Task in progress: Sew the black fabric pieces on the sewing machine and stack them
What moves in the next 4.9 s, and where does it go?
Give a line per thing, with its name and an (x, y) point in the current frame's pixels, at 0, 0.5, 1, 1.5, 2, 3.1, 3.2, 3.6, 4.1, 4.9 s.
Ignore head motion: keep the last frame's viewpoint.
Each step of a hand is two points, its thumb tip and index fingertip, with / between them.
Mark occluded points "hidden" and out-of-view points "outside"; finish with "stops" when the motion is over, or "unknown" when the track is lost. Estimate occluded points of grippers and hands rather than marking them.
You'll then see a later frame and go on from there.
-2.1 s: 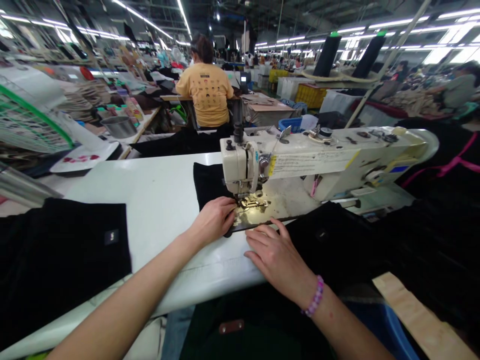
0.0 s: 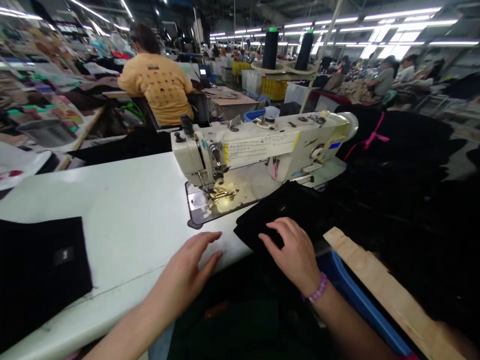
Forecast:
black fabric piece with small label: (283, 214) (272, 229) (272, 222) (182, 274) (176, 268) (227, 209) (192, 224) (120, 284) (187, 267) (189, 277)
left hand: (219, 253)/(222, 237) (246, 242)/(253, 229) (268, 251)/(253, 199) (160, 206)/(185, 218) (157, 210)/(178, 210) (134, 267)/(139, 259) (64, 287)/(70, 281) (80, 285)/(73, 294) (144, 233)/(143, 213) (157, 232)/(170, 232)
right hand: (261, 237)/(265, 228) (269, 221)/(269, 228) (300, 179)/(287, 180) (230, 198)/(214, 194) (188, 252)/(201, 252) (280, 191)/(289, 201) (246, 209)/(255, 206) outside/(80, 263) (171, 236)/(162, 211) (165, 230)/(164, 238)

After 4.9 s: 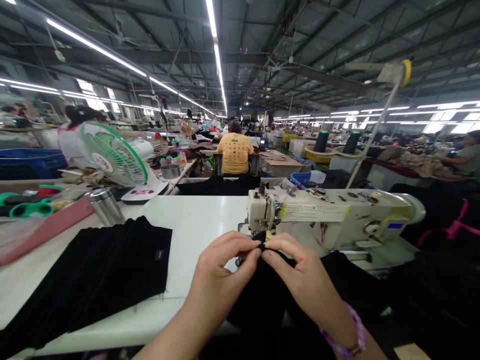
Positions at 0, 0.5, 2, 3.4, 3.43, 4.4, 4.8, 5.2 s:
black fabric piece with small label: (261, 295) (216, 273) (254, 264) (243, 291) (243, 290) (243, 284) (246, 265) (243, 280)
left hand: (260, 250)/(266, 252) (197, 214)/(194, 213) (216, 241)/(208, 212) (252, 243)/(251, 246) (253, 242)/(252, 246) (253, 239)/(252, 242) (257, 283)/(257, 283) (246, 331)/(245, 317)
right hand: (263, 250)/(259, 255) (284, 247)/(294, 256) (272, 242)/(271, 225) (259, 290)/(253, 275) (260, 289)/(253, 275) (259, 283)/(254, 270) (267, 282)/(256, 273) (261, 309)/(249, 303)

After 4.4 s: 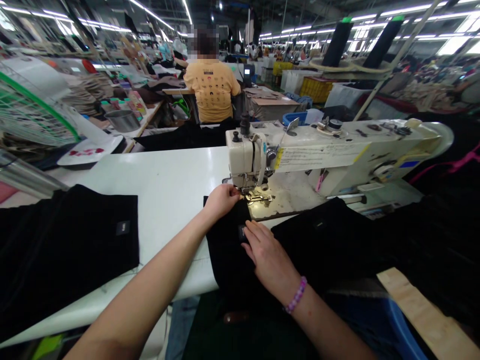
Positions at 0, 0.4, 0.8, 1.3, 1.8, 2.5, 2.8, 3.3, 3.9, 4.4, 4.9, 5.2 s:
black fabric piece with small label: (229, 245) (228, 232) (226, 248) (214, 260) (207, 262) (224, 260) (231, 252) (232, 254) (232, 247) (227, 232) (226, 221) (224, 209)
left hand: (238, 197)/(237, 201) (243, 251)/(243, 250) (234, 294)/(232, 283) (205, 307)/(208, 311) (198, 317)/(207, 313) (199, 307)/(209, 317) (212, 312)/(209, 329) (195, 301)/(198, 326) (255, 284)/(260, 276) (255, 257)/(258, 236) (250, 238)/(252, 221) (253, 243)/(254, 244)
right hand: (246, 244)/(240, 231) (256, 244)/(243, 236) (249, 276)/(235, 273) (232, 291)/(212, 286) (222, 303)/(198, 308) (259, 273)/(248, 248) (260, 278)/(264, 291) (262, 269)/(266, 285) (276, 278)/(271, 271) (266, 280)/(260, 283) (257, 255)/(257, 261) (252, 240)/(254, 245)

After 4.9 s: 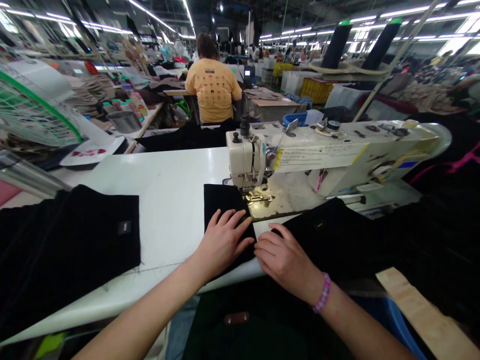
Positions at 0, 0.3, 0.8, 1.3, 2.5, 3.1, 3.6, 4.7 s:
black fabric piece with small label: (227, 220) (224, 210) (222, 195) (220, 185) (208, 210) (96, 241) (94, 235) (94, 235)
black fabric piece with small label: (327, 233) (327, 233) (327, 233) (327, 233) (327, 233) (327, 233) (327, 233) (286, 271)
left hand: (250, 237)/(252, 220) (253, 242)/(254, 243) (247, 223)/(248, 223) (243, 204)/(242, 207) (193, 197)/(187, 196) (88, 212)/(41, 192) (258, 254)/(261, 242) (278, 235)/(293, 235)
right hand: (257, 254)/(257, 260) (252, 239)/(254, 244) (250, 221)/(248, 224) (252, 225)/(251, 228) (242, 278)/(231, 267) (240, 294)/(226, 290) (293, 254)/(299, 254) (336, 243)/(366, 233)

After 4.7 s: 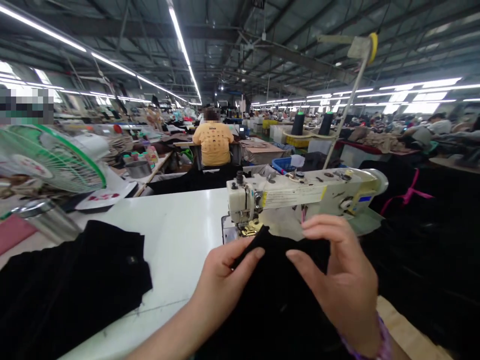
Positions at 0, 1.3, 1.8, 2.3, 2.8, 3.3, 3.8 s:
black fabric piece with small label: (279, 295) (251, 328) (247, 331) (215, 302) (224, 310) (218, 305) (229, 300)
left hand: (263, 249)/(273, 250) (234, 277)/(239, 271) (233, 272)/(240, 270) (198, 265)/(200, 263) (210, 276)/(210, 274) (178, 270)/(174, 268) (210, 270)/(211, 247)
right hand: (291, 248)/(304, 240) (240, 275)/(245, 270) (240, 275)/(240, 275) (251, 281)/(251, 278) (232, 295)/(231, 292) (249, 273)/(243, 269) (247, 268)/(241, 248)

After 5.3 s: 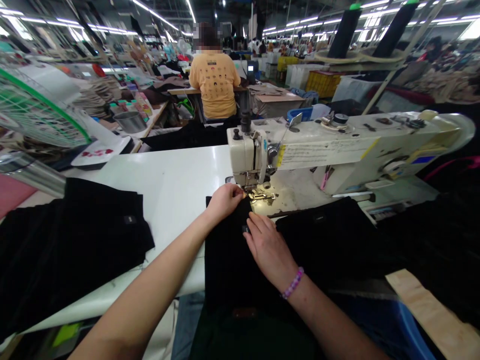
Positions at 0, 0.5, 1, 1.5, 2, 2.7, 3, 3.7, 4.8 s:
black fabric piece with small label: (231, 250) (230, 248) (231, 247) (231, 251) (224, 248) (217, 251) (223, 252) (232, 253) (229, 236)
left hand: (242, 195)/(241, 201) (241, 193)/(241, 200) (240, 194)/(240, 195) (194, 296)/(187, 297) (208, 305)/(213, 308) (200, 314)/(211, 324) (195, 304)/(213, 328) (197, 303)/(209, 328) (258, 275)/(263, 267)
right hand: (247, 233)/(243, 223) (247, 232)/(244, 221) (247, 231)/(245, 219) (246, 298)/(222, 280) (218, 304)/(211, 307) (212, 314)/(194, 316) (249, 276)/(235, 264) (260, 271)/(264, 285) (265, 277)/(259, 280)

